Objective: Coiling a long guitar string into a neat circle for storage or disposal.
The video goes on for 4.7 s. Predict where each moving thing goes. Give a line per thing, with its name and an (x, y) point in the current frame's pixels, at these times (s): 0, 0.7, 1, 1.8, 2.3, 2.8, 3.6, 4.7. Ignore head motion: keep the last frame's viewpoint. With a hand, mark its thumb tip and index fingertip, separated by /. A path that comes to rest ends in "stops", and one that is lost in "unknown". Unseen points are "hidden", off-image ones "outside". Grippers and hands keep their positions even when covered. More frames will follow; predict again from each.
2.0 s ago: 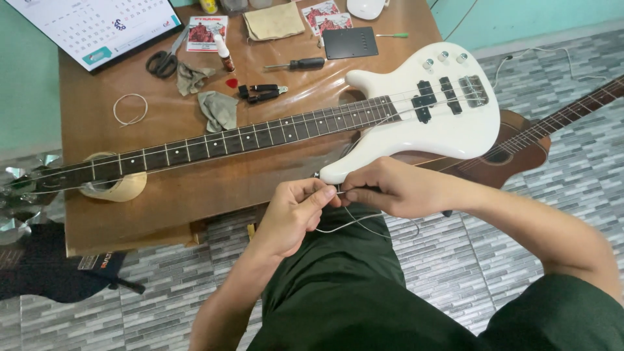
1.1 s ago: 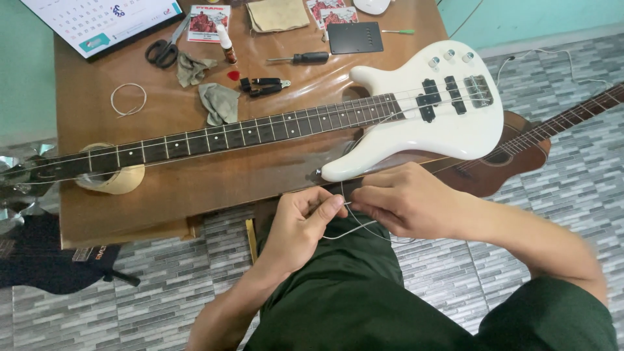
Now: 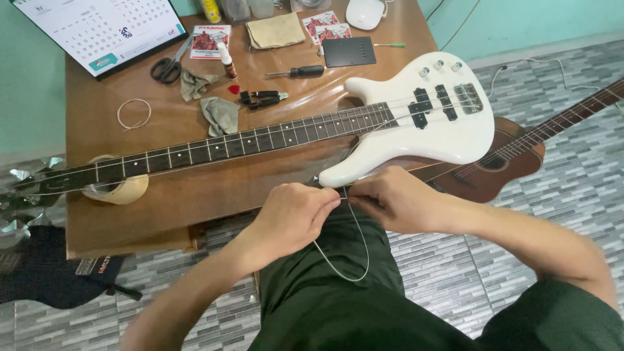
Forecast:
long silver bass guitar string: (359, 230) (352, 235) (357, 237) (347, 236) (334, 190) (328, 199) (308, 174) (317, 212)
left hand: (334, 200)/(336, 201) (327, 208)/(338, 217) (327, 203)/(327, 208) (325, 198)/(334, 204) (331, 203)/(337, 201) (318, 202)/(329, 211) (300, 200)/(321, 198) (303, 206)/(297, 229)
right hand: (350, 203)/(351, 206) (347, 215)/(348, 224) (338, 204)/(349, 208) (336, 202)/(348, 216) (338, 190)/(334, 192) (338, 197)/(331, 191) (314, 173)/(311, 147) (331, 217)/(316, 209)

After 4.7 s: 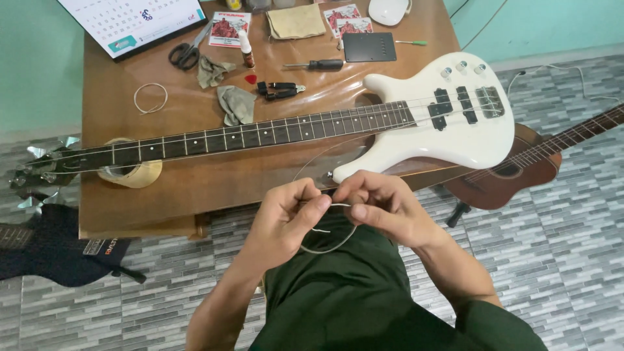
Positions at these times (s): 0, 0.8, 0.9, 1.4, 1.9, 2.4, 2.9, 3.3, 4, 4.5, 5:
long silver bass guitar string: (339, 205) (344, 231) (348, 240) (333, 242) (330, 224) (332, 220) (341, 248) (341, 245) (288, 157) (276, 171) (343, 222)
left hand: (326, 198)/(317, 221) (326, 188)/(336, 194) (323, 192)/(331, 198) (327, 184)/(330, 197) (327, 164)/(332, 166) (321, 180)/(324, 188) (351, 202)/(351, 215) (344, 186)/(333, 210) (340, 185)/(320, 212) (341, 181)/(319, 214) (343, 178)/(326, 207)
right hand: (353, 211)/(337, 202) (357, 185)/(347, 193) (350, 191)/(341, 205) (343, 189)/(363, 204) (346, 166)/(359, 184) (350, 188)/(348, 173) (357, 197)/(362, 210) (347, 183)/(349, 196) (344, 186)/(364, 211) (348, 179)/(364, 207) (368, 163)/(364, 195)

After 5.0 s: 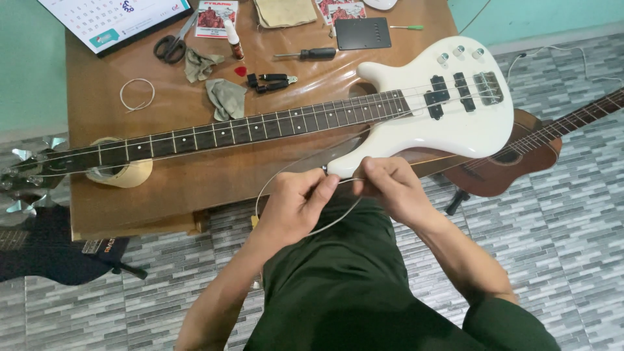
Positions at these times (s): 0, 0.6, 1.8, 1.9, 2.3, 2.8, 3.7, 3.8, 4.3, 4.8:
long silver bass guitar string: (336, 220) (342, 221) (346, 240) (347, 242) (326, 221) (331, 212) (335, 212) (338, 212) (336, 223) (328, 217)
left hand: (335, 175)/(318, 205) (347, 190)/(352, 198) (332, 190)/(337, 194) (329, 192)/(334, 201) (337, 191)/(341, 208) (334, 170)/(337, 186) (329, 186)/(340, 182) (329, 188)/(340, 181) (317, 174)/(329, 165) (323, 200)/(325, 203)
right hand: (362, 159)/(358, 191) (353, 173)/(352, 196) (352, 164)/(367, 200) (352, 170)/(363, 200) (350, 173)/(367, 202) (344, 162)/(363, 185) (351, 157)/(362, 191) (353, 161)/(368, 193) (343, 153)/(361, 175) (343, 198)/(335, 197)

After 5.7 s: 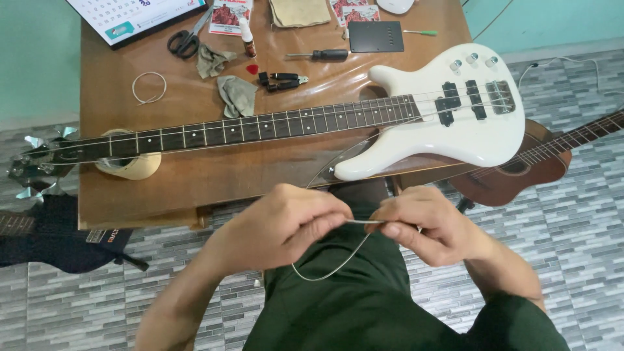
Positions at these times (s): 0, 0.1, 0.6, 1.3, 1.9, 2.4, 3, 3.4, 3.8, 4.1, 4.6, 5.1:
long silver bass guitar string: (355, 251) (351, 249) (344, 227) (343, 251) (343, 220) (342, 211) (336, 218) (336, 212) (341, 209) (338, 222) (287, 182) (253, 231)
left hand: (337, 222)/(344, 227) (315, 212)/(313, 215) (340, 219)/(338, 200) (330, 218)/(336, 219) (338, 204)/(344, 204) (331, 180)/(328, 185) (329, 177)/(326, 180) (324, 169)/(327, 172) (336, 162)/(339, 159) (355, 170)/(356, 171) (219, 183)/(231, 187) (222, 213)/(237, 207)
right hand: (386, 231)/(369, 233) (383, 209)/(368, 208) (370, 198)/(355, 207) (366, 221)/(356, 210) (352, 207)/(365, 221) (349, 181)/(354, 198) (351, 179)/(346, 170) (359, 172)/(357, 154) (372, 172)/(365, 164) (381, 169)/(358, 171) (296, 209)/(279, 210) (265, 210)/(248, 207)

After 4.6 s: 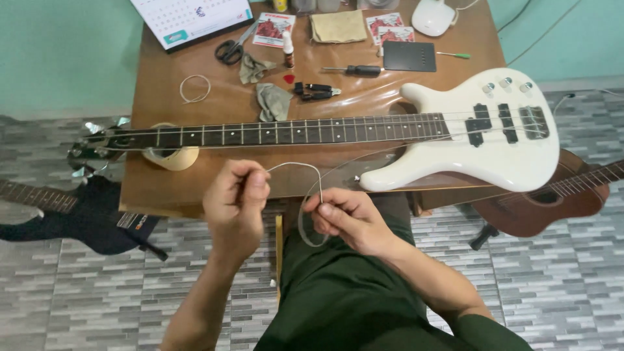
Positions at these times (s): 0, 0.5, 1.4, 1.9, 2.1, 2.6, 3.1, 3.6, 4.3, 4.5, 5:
long silver bass guitar string: (319, 180) (284, 222) (301, 226) (366, 236) (366, 238) (365, 231) (343, 204) (332, 151) (292, 207) (301, 209) (317, 224)
left hand: (258, 174)/(268, 179) (259, 200)/(272, 198) (290, 225)/(289, 248) (333, 317)/(306, 324) (327, 317)/(304, 325) (308, 274)/(286, 289) (314, 214)/(308, 230) (274, 138)/(286, 135) (258, 160)/(274, 181) (266, 159)/(278, 181) (312, 203)/(313, 173)
right hand: (324, 208)/(308, 207) (296, 204)/(280, 200) (308, 224)/(302, 240) (339, 310)/(361, 321) (339, 314)/(347, 328) (310, 274)/(315, 281) (336, 221)/(327, 231) (326, 161)/(320, 153) (309, 195)/(309, 181) (313, 203)/(311, 202) (354, 168)/(353, 171)

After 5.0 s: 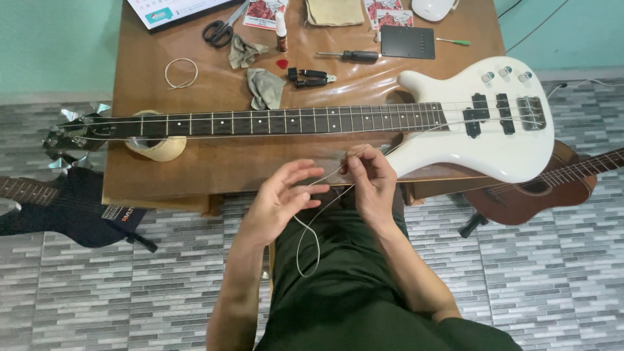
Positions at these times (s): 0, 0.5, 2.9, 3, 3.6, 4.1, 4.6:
long silver bass guitar string: (314, 216) (320, 218) (339, 139) (324, 134) (238, 103) (242, 95) (244, 69)
left hand: (308, 195)/(310, 163) (308, 174)/(327, 167) unknown
right hand: (352, 158)/(351, 162) (356, 157)/(361, 147) (421, 125)/(415, 110) (412, 132)/(411, 118) (339, 153)/(341, 129) (279, 172)/(282, 161) (285, 124)/(285, 119)

